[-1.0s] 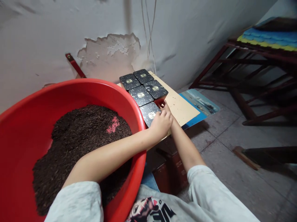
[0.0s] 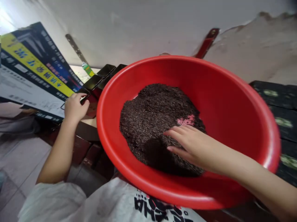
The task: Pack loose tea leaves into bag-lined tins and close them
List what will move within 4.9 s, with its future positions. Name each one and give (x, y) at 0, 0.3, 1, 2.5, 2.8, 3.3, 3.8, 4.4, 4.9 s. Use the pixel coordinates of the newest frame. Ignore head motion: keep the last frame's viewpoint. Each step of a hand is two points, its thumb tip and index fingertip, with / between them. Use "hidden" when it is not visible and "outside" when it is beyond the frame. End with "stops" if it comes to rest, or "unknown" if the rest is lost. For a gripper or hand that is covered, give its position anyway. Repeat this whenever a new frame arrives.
red tea tin with gold interior: (90, 105) (87, 107) hidden hidden (174, 101) (173, 102) (158, 107) (175, 100) (182, 102)
dark tin lid: hidden hidden hidden (143, 74) (142, 93) (142, 96) (140, 100) stops
clear plastic liner bag: hidden hidden hidden hidden (171, 101) (172, 102) (174, 103) (178, 105) (169, 97)
left hand: (87, 100)/(87, 96) (85, 108)/(80, 103) unknown
right hand: (167, 145)/(165, 138) (149, 146)/(148, 140) (181, 87)/(169, 91) unknown

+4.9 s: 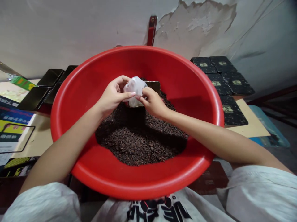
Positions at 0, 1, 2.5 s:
red tea tin with gold interior: (149, 91) (153, 97) (136, 104)
clear plastic liner bag: (135, 90) (148, 85) (125, 102)
left hand: (137, 90)/(131, 86) (137, 98)/(131, 98) (133, 94)/(133, 92)
right hand: (135, 97)/(136, 98) (161, 77)/(159, 80) (144, 112)/(136, 86)

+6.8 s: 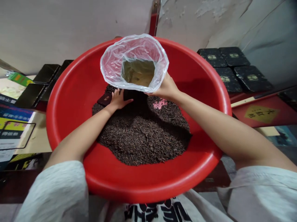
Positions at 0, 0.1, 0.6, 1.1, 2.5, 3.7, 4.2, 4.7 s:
red tea tin with gold interior: (138, 75) (139, 74) (146, 68) (143, 75) hidden (142, 84) stops
clear plastic liner bag: (135, 64) (135, 64) (143, 57) (140, 69) hidden (139, 81) stops
left hand: (133, 100)/(123, 89) (135, 99)/(126, 87) (137, 95)/(131, 89) (148, 115)/(141, 106) unknown
right hand: (144, 92)/(150, 65) (144, 91)/(151, 64) (149, 87)/(161, 62) (148, 93)/(154, 66) unknown

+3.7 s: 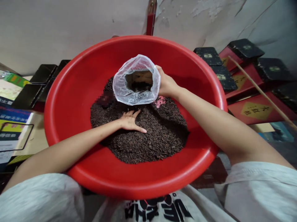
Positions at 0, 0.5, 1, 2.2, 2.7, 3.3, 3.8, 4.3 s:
left hand: (145, 132)/(138, 110) (147, 123)/(146, 123) (150, 67)/(149, 74) (146, 134)/(140, 129) (153, 91)/(152, 94) (147, 88)/(148, 88) (149, 136)/(139, 116) (150, 118)/(146, 118)

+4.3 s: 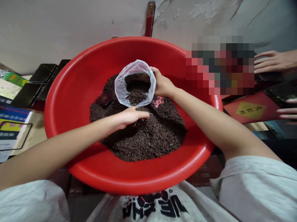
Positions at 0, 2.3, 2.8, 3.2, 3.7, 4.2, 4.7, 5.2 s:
red tea tin with gold interior: (138, 85) (139, 81) (143, 83) (145, 83) (139, 84) (141, 85) (136, 83) (139, 85)
clear plastic liner bag: (135, 84) (137, 78) (143, 80) (135, 77) (136, 82) (141, 81) (131, 97) (135, 87)
left hand: (149, 117)/(145, 117) (150, 116)/(146, 114) (146, 86)/(143, 82) (143, 81)/(148, 76) (144, 104)/(141, 97) (138, 85)/(139, 73) (119, 82)/(122, 87) (119, 77)/(121, 83)
right hand: (147, 94)/(147, 69) (146, 93)/(146, 73) (145, 93)/(145, 71) (148, 94)/(147, 69) (148, 93)/(148, 70) (146, 95)/(144, 73) (147, 98)/(144, 83) (145, 73)/(142, 81)

